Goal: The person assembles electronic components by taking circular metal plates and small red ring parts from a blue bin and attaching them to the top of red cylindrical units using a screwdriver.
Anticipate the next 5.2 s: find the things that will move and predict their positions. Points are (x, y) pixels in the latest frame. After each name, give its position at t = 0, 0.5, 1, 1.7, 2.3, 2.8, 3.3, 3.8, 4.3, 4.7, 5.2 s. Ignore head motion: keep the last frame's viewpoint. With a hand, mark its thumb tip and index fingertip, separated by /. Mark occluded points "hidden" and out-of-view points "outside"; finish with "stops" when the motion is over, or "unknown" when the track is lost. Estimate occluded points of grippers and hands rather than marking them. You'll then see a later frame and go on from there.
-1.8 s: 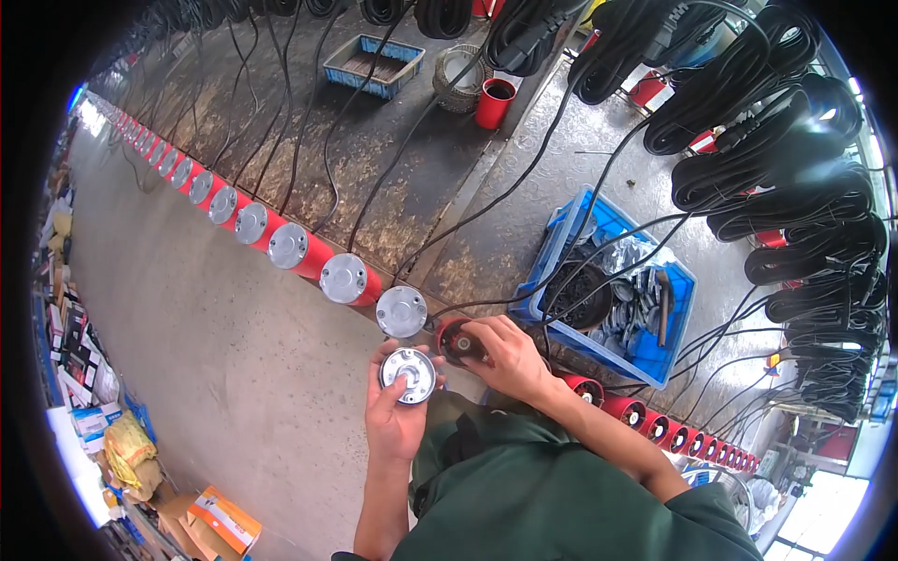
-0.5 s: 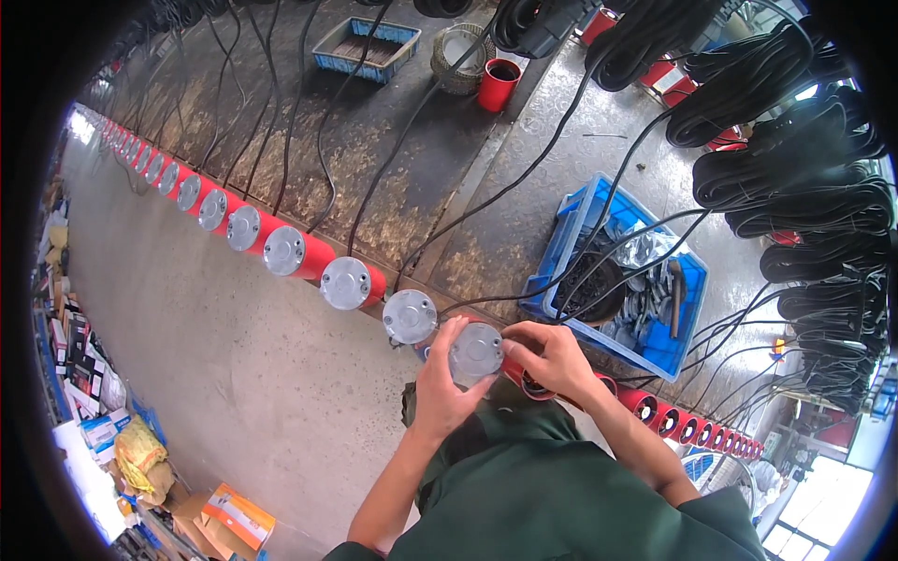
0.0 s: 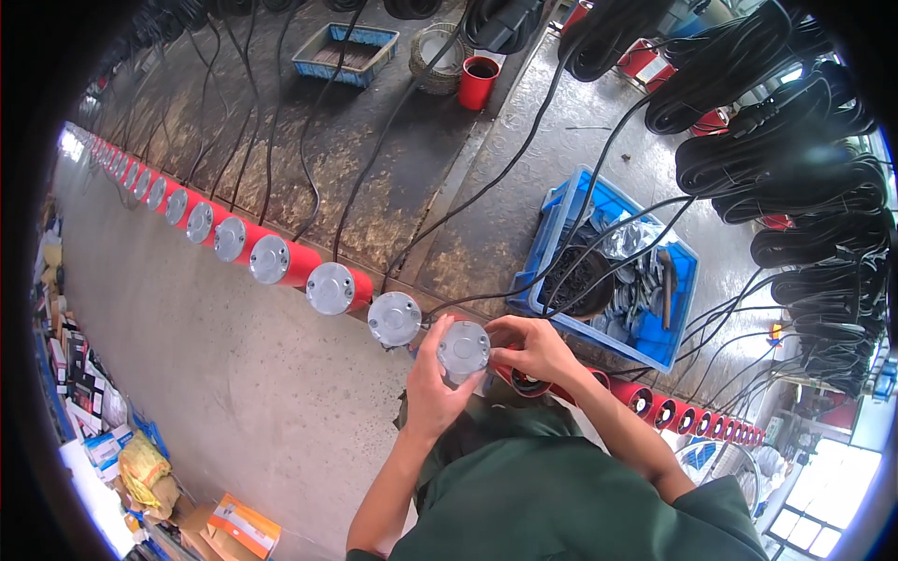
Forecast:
dark-handled pliers: hidden hidden hidden hidden (651, 286) (681, 314) (575, 398) (506, 362) (489, 330) (490, 329) (471, 332)
left hand: (479, 373)/(441, 319) (476, 371)/(446, 320) (476, 362)/(438, 328) (501, 373)/(462, 325) (450, 351)/(432, 317) (539, 382)/(526, 356) (553, 447)/(542, 439) (532, 433)/(521, 393) (506, 357)/(457, 301) (507, 358)/(477, 314) (512, 357)/(483, 310)
right hand: (493, 355)/(487, 333) (496, 351)/(487, 334) (443, 304)/(450, 300) (462, 317)/(456, 315) (631, 286)/(642, 290) (661, 324)/(665, 314) (617, 392)/(581, 380) (521, 369)/(534, 362) (558, 324)/(510, 298) (561, 323)/(514, 302) (524, 394)/(527, 383)

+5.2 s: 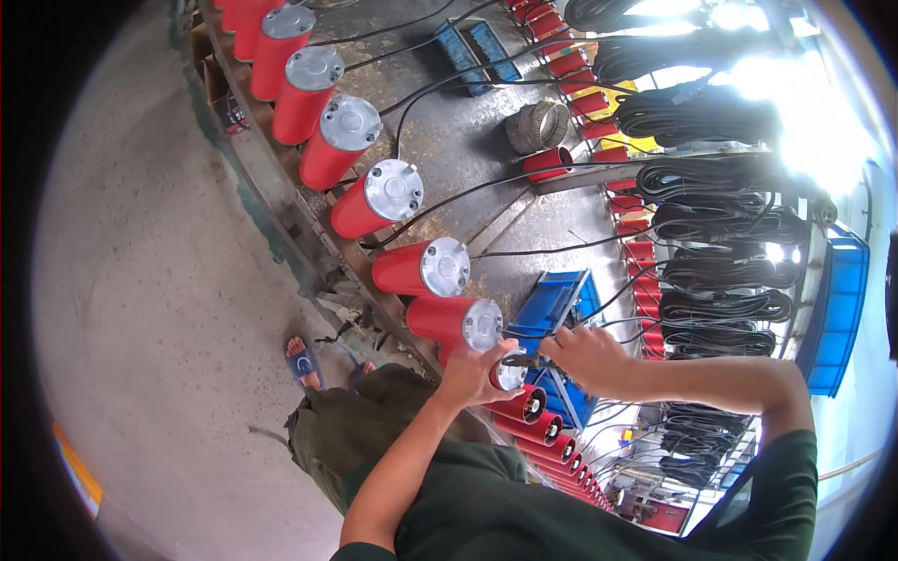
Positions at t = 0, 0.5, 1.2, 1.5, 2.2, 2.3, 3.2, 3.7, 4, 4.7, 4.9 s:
round silver metal plate: (511, 369) (513, 369) (506, 367) (529, 372) stops
dark-handled pliers: (532, 360) (531, 382) (529, 381) (610, 383) (602, 370) stops
clear plastic bag: (600, 333) (600, 333) (600, 333) (600, 333) (588, 329) (584, 328) (618, 389) (593, 397) (568, 397) (566, 408) (567, 412)
left hand: (516, 391)/(514, 345) (515, 390)/(514, 346) (503, 389)/(503, 342) (535, 393)/(543, 366) (554, 376)/(556, 367) (566, 362)/(568, 350) (615, 383)/(603, 353) (585, 390)/(582, 387) (570, 395)/(568, 393) (572, 388)/(569, 386) (578, 388)/(572, 387)
right hand: (554, 418)/(552, 410) (556, 415)/(552, 406) (527, 379)/(515, 398) (574, 410)/(576, 407) (585, 333)/(593, 325) (582, 330)/(584, 326) (613, 397)/(621, 393) (591, 395)/(608, 391) (564, 396)/(574, 395) (573, 397)/(581, 390) (575, 400)/(581, 393)

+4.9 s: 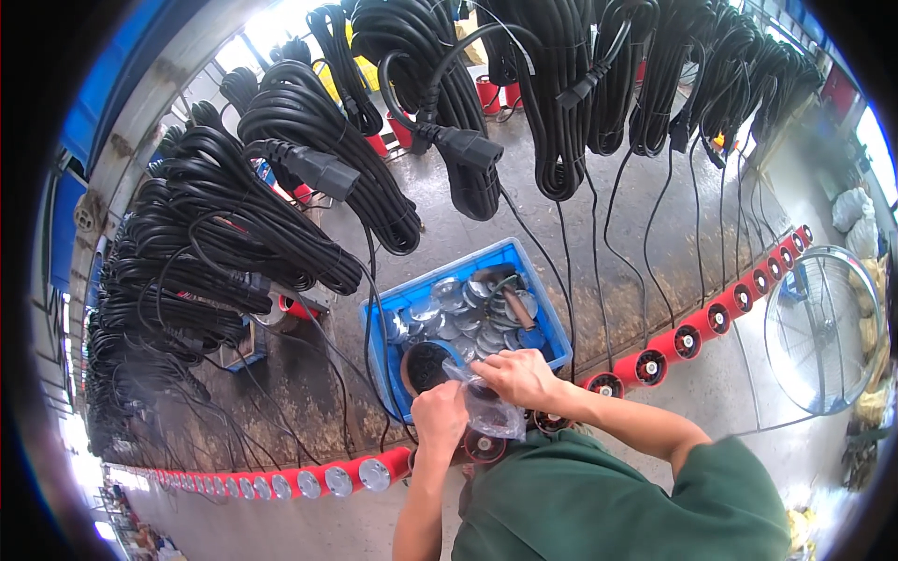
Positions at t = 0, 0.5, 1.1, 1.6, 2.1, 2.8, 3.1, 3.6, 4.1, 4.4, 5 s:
clear plastic bag: (488, 403) (484, 404) (485, 397) (441, 387) (332, 391) (328, 421) stops
bunch of black rubber rings: hidden (484, 379) (481, 381) (495, 344) (448, 345) hidden hidden hidden hidden hidden hidden
round dark brown bowl: (428, 369) (428, 369) (428, 369) (428, 369) (428, 369) (428, 369) (427, 375) (451, 357) (489, 352) (485, 350) (443, 366)
left hand: (457, 386)/(456, 389) (459, 380)/(458, 383) (441, 382)/(438, 367) (380, 413)/(391, 416) (288, 410)/(278, 411) (392, 427)/(392, 426) (413, 416)/(411, 410) (433, 372)/(429, 366) (467, 366)/(456, 356) (450, 347)/(441, 349) (382, 335)/(375, 327)
right hand: (487, 379)/(481, 367) (481, 383)/(484, 360) (483, 383)/(482, 361) (499, 344)/(495, 332) (448, 352)/(446, 344) (440, 378)/(435, 369) (442, 361)/(431, 351) (470, 343)/(473, 342) (487, 338)/(489, 336) (505, 325)/(496, 310) (428, 345)/(427, 341)

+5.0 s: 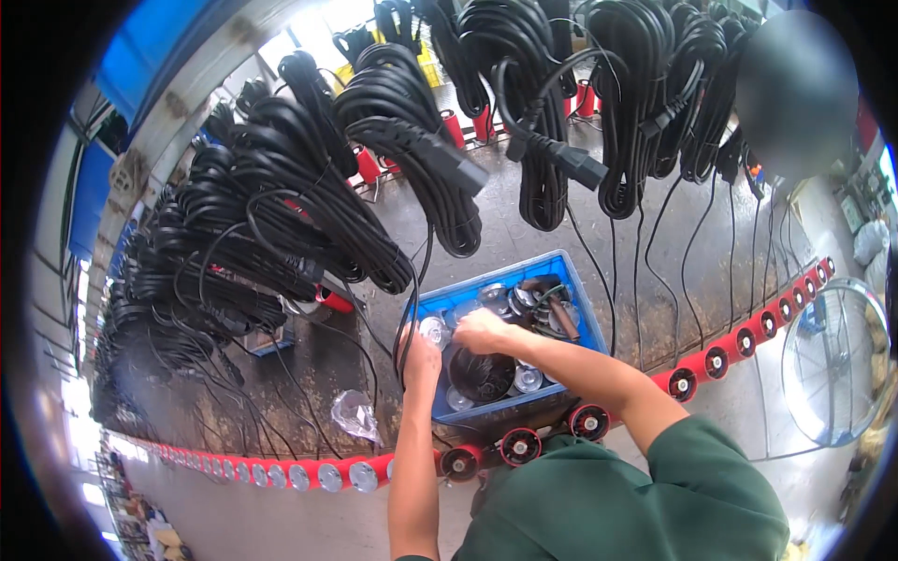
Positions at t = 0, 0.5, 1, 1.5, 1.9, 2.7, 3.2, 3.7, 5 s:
round silver metal plate: (432, 332) (481, 422) (447, 456) (480, 427) (461, 428) (470, 464) (429, 479) (425, 517) (440, 512)
round dark brown bowl: (481, 370) (461, 380) stops
left hand: (425, 335)/(418, 326) (458, 422)/(461, 417) (425, 451)/(433, 436) (501, 427)/(465, 405) (456, 427)/(454, 402) (475, 483)/(458, 435) (446, 492)/(407, 469) (408, 524)/(404, 503) (426, 513)/(420, 501)
right hand: (467, 348)/(466, 344) (457, 363)/(445, 356) (443, 365)/(441, 358) (453, 345)/(455, 339) (474, 358)/(476, 349) (472, 441)/(469, 430) (476, 405)/(477, 395) (486, 375)/(481, 371) (472, 468)/(459, 459)

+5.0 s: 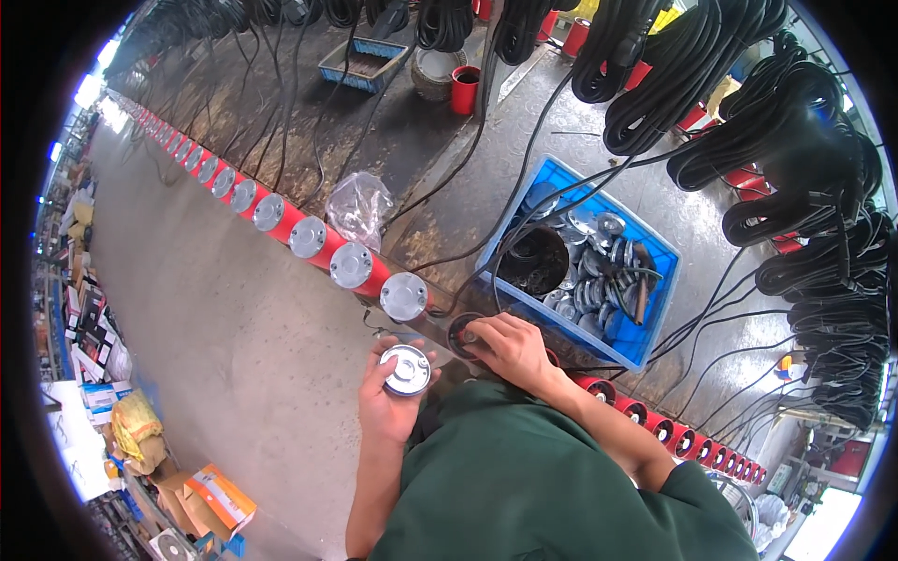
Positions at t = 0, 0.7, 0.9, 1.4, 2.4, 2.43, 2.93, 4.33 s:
round silver metal plate: (404, 370) (413, 369) (415, 368) (448, 375) (475, 340) (475, 340) (474, 341) (485, 360)
right hand: (471, 349)/(472, 330) (470, 348)/(469, 328) (469, 350)/(468, 328) (476, 386)/(472, 367) (503, 342)/(499, 328) (502, 346)/(496, 331) (500, 347)/(496, 331) (481, 317)/(472, 318)

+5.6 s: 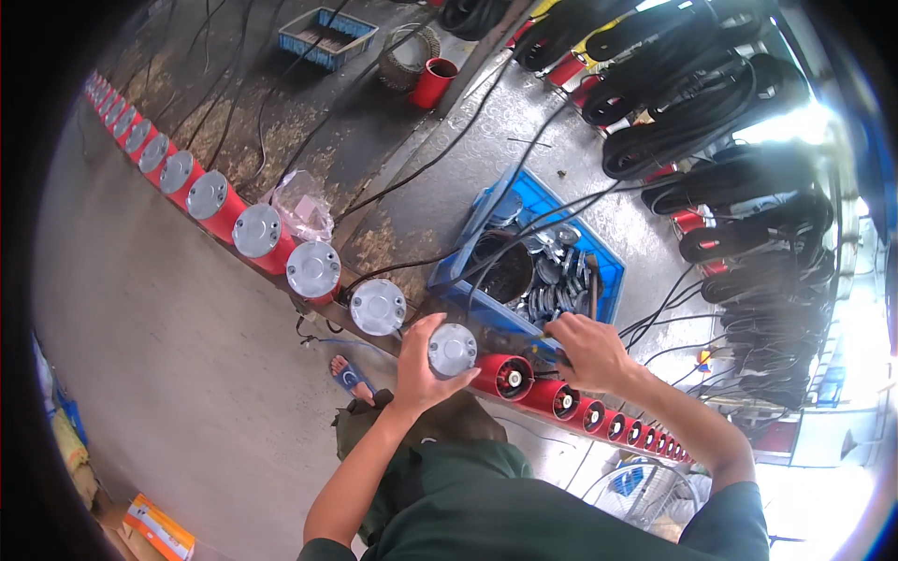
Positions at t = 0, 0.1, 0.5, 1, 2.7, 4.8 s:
dark-handled pliers: (553, 346) (534, 340) (491, 343) (475, 380) (459, 380) (340, 397)
left hand: (473, 367)/(441, 317) (475, 367)/(443, 316) (478, 368)/(454, 323) (482, 368)/(458, 322) stops
right hand: (565, 360)/(555, 331) (560, 360)/(539, 330) (557, 348)/(528, 329) (523, 423)/(531, 404) (520, 396)/(519, 399) (467, 428)/(456, 426)

